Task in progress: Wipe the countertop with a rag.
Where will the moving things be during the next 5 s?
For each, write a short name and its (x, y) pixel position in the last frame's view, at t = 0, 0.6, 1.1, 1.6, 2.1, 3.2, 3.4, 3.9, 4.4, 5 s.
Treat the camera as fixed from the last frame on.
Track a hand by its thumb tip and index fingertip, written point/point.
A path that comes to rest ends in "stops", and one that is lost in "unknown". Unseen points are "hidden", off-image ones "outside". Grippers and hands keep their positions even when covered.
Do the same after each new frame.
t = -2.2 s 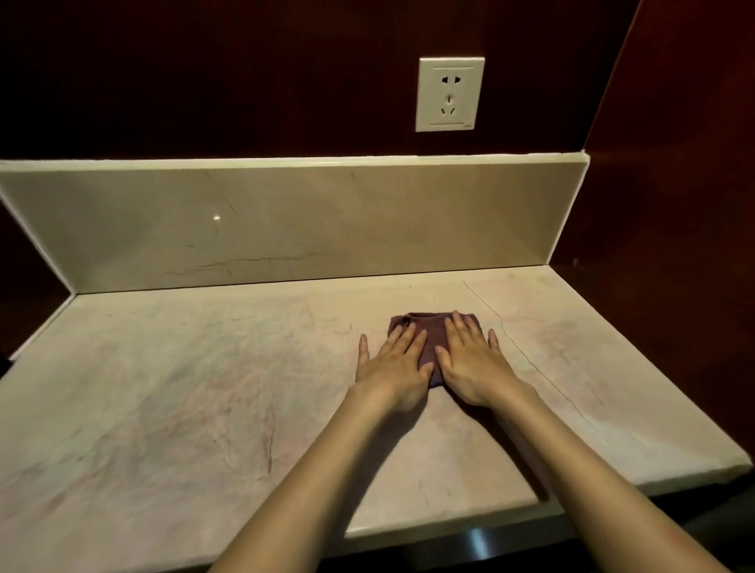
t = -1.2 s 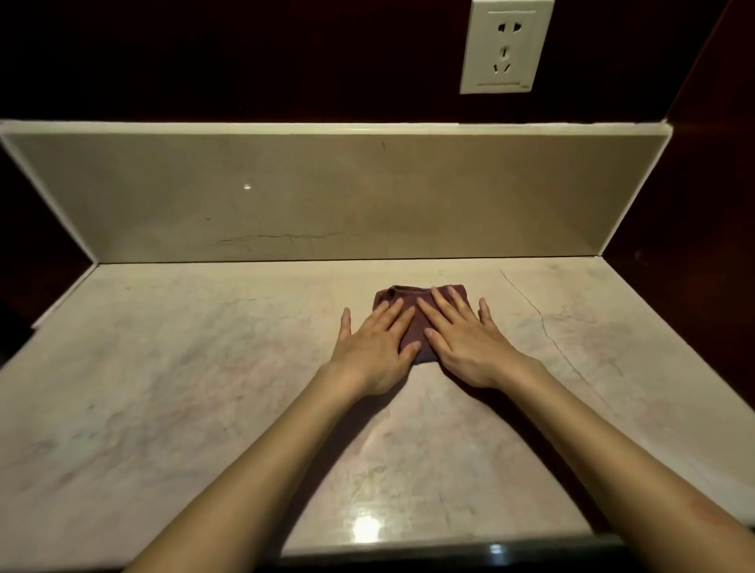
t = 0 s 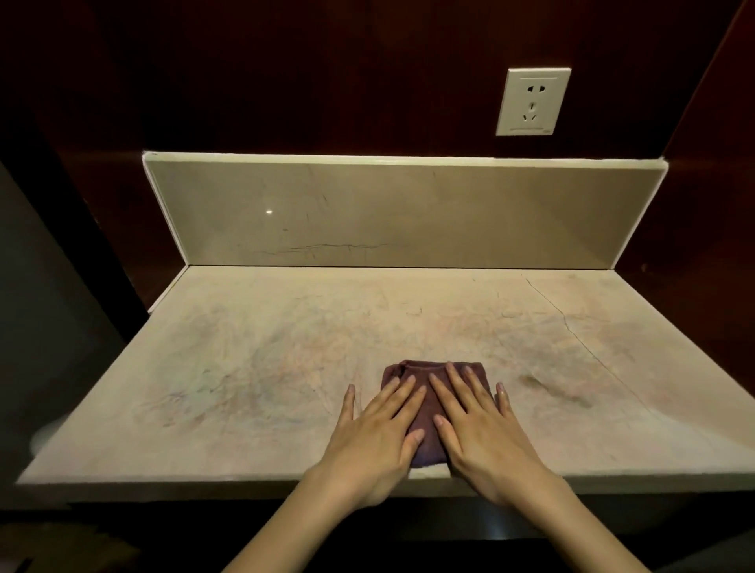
purple rag: (433, 408) (377, 299) (367, 284) (338, 347) (315, 435) (263, 299) (258, 285) (250, 285) (198, 354) (132, 457)
left hand: (421, 423)/(424, 376) (366, 307)/(374, 285) (356, 292)/(362, 273) (323, 365)/(332, 332) (300, 462)/(310, 407) (253, 308)/(256, 285) (248, 293)/(253, 273) (236, 295)/(245, 274) (179, 369)/(194, 334) (116, 488)/(131, 426)
right hand: (444, 416)/(432, 361) (378, 303)/(382, 280) (367, 288)/(373, 269) (337, 355)/(340, 322) (314, 451)/(315, 386) (261, 303)/(268, 280) (255, 290)/(263, 270) (244, 291)/(255, 270) (186, 370)/(202, 331) (108, 500)/(137, 421)

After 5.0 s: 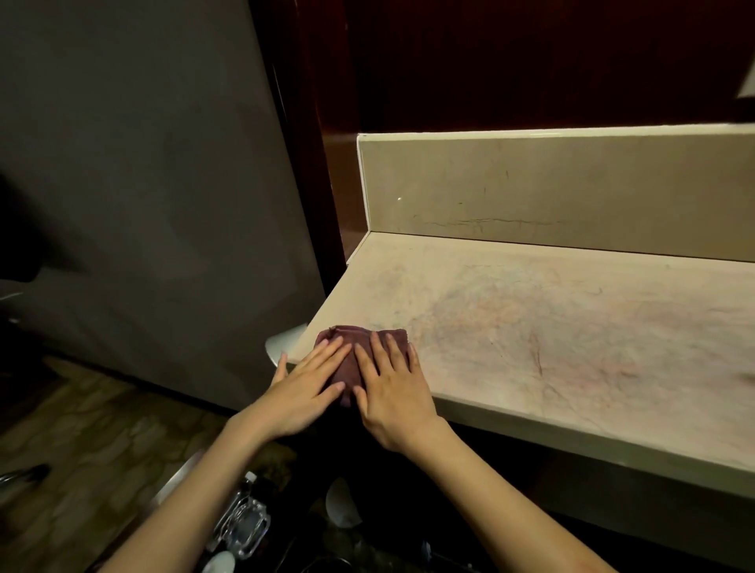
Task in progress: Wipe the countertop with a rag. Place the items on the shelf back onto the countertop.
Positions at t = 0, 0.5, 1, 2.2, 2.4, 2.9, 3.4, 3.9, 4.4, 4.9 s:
purple rag: (356, 359) (352, 368) (355, 366) (187, 533) (138, 543) (75, 564) outside outside outside outside
left hand: (344, 379)/(352, 339) (337, 381)/(344, 337) (338, 382)/(349, 348) (193, 515)/(201, 502) (144, 533)/(148, 528) (74, 570)/(77, 572) outside outside outside (195, 519)/(200, 515)
right hand: (353, 379)/(357, 335) (372, 386)/(368, 344) (383, 393)/(384, 343) (236, 515)/(243, 496) (188, 517)/(201, 502) (116, 543)/(127, 533) outside outside outside (204, 537)/(217, 534)

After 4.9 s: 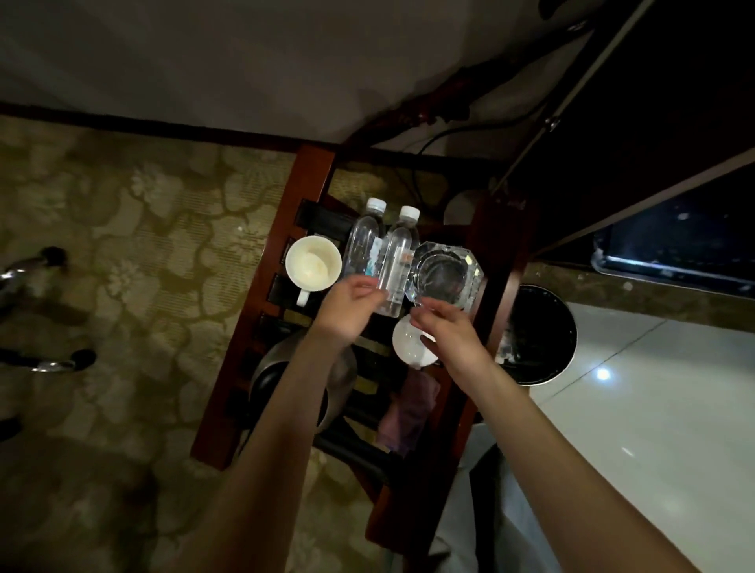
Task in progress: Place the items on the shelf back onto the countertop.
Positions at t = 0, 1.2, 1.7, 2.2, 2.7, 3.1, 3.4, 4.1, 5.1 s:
water bottle with blue and white label: (365, 242) (366, 250) (373, 202) hidden hidden hidden hidden hidden hidden
water bottle with orange and white label: (396, 260) (394, 261) (419, 224) (739, 18) hidden hidden hidden hidden hidden
left hand: (384, 291)/(382, 283) (379, 243)/(352, 218) (395, 207)/(374, 168) unknown
right hand: (411, 311)/(416, 300) (359, 290)/(382, 299) (391, 287)/(396, 270) outside/(684, 218) unknown

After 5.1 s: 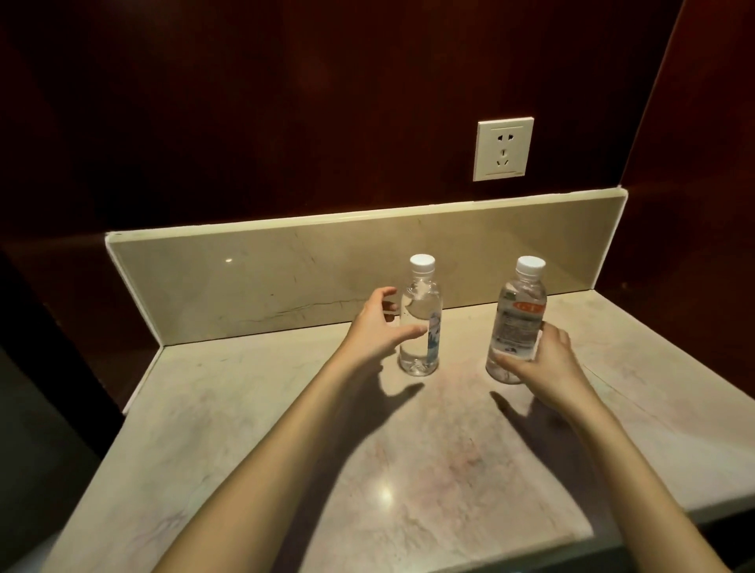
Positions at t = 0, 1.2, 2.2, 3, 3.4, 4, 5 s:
water bottle with blue and white label: (420, 317) hidden hidden hidden hidden hidden (398, 323)
water bottle with orange and white label: (518, 320) hidden hidden hidden hidden hidden (454, 375)
square glass ashtray: outside outside outside outside outside outside (226, 396)
left hand: (426, 326)/(396, 289) outside outside outside outside outside (175, 427)/(171, 422)
right hand: (487, 362)/(518, 335) outside outside outside outside outside (250, 385)/(257, 395)

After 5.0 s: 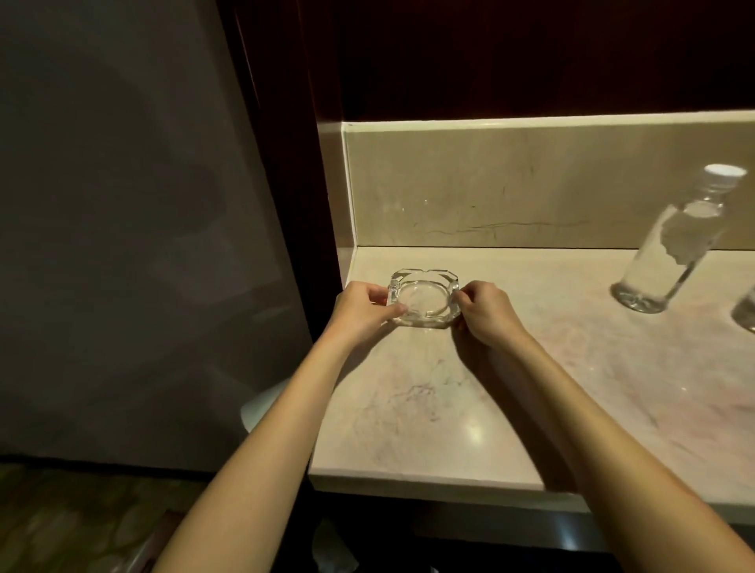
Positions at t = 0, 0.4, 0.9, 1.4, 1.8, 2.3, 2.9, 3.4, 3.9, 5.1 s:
square glass ashtray: outside outside outside outside outside outside outside outside (155, 547) (481, 345)
left hand: (402, 312)/(395, 308) (396, 306)/(377, 287) (203, 447)/(205, 416) outside outside outside outside outside (116, 560)/(120, 554) (452, 359)/(435, 364)
right hand: (458, 290)/(457, 302) (452, 291)/(461, 280) (219, 439)/(221, 407) outside outside outside outside outside (173, 548)/(183, 570) (524, 333)/(528, 381)

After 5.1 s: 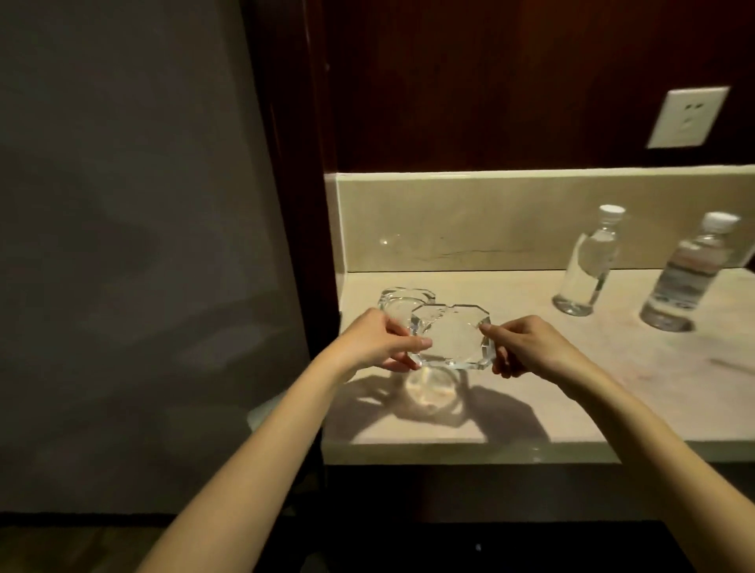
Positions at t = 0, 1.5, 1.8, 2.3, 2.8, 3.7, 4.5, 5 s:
square glass ashtray: (452, 336) (514, 324) stops
white mug: outside outside outside outside outside outside (129, 556) (159, 393)
white mug lid: outside outside outside outside outside outside outside (203, 485)
left hand: (431, 344)/(418, 351) (377, 364)/(369, 357) (242, 440)/(241, 429) outside outside outside outside (92, 412)/(110, 411)
right hand: (481, 322)/(485, 356) (435, 354)/(446, 358) (283, 429)/(297, 421) outside/(160, 565) outside outside outside (203, 473)/(209, 462)

